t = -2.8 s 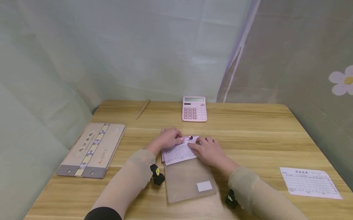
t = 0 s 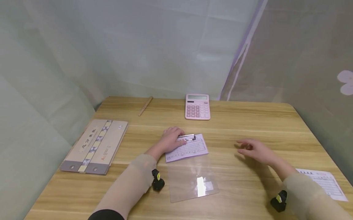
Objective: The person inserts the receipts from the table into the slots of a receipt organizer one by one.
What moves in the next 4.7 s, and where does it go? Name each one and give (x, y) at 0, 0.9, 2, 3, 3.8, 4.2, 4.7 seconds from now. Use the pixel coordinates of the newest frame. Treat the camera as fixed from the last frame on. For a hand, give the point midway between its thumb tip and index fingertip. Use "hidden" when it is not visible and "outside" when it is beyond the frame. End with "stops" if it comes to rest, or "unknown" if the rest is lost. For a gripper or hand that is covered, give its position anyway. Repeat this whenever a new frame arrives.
white paper receipt: (323, 183) (311, 183) (251, 155) (247, 151) (248, 147) stops
right hand: (232, 147) (296, 172) (239, 145) (256, 151) (257, 144) (259, 144) (255, 148)

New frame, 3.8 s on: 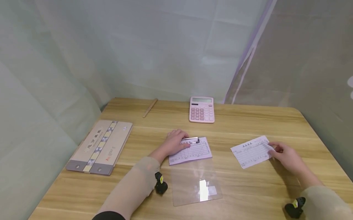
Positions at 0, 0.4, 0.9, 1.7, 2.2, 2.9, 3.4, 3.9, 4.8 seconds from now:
white paper receipt: (253, 152) (254, 152) (253, 152) (246, 143) (215, 152) (195, 158) (194, 158) (194, 157) (191, 156)
right hand: (263, 148) (264, 148) (260, 152) (254, 141) (223, 148) (201, 154) (198, 152) (199, 151) (195, 153)

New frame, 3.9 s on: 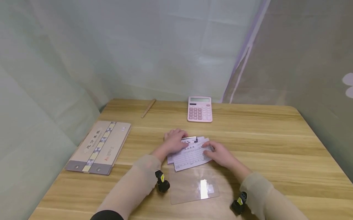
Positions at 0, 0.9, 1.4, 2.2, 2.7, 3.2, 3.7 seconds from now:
white paper receipt: (191, 155) (189, 155) (186, 149) stops
right hand: (197, 150) (193, 152) (189, 147) (191, 146) (193, 147) stops

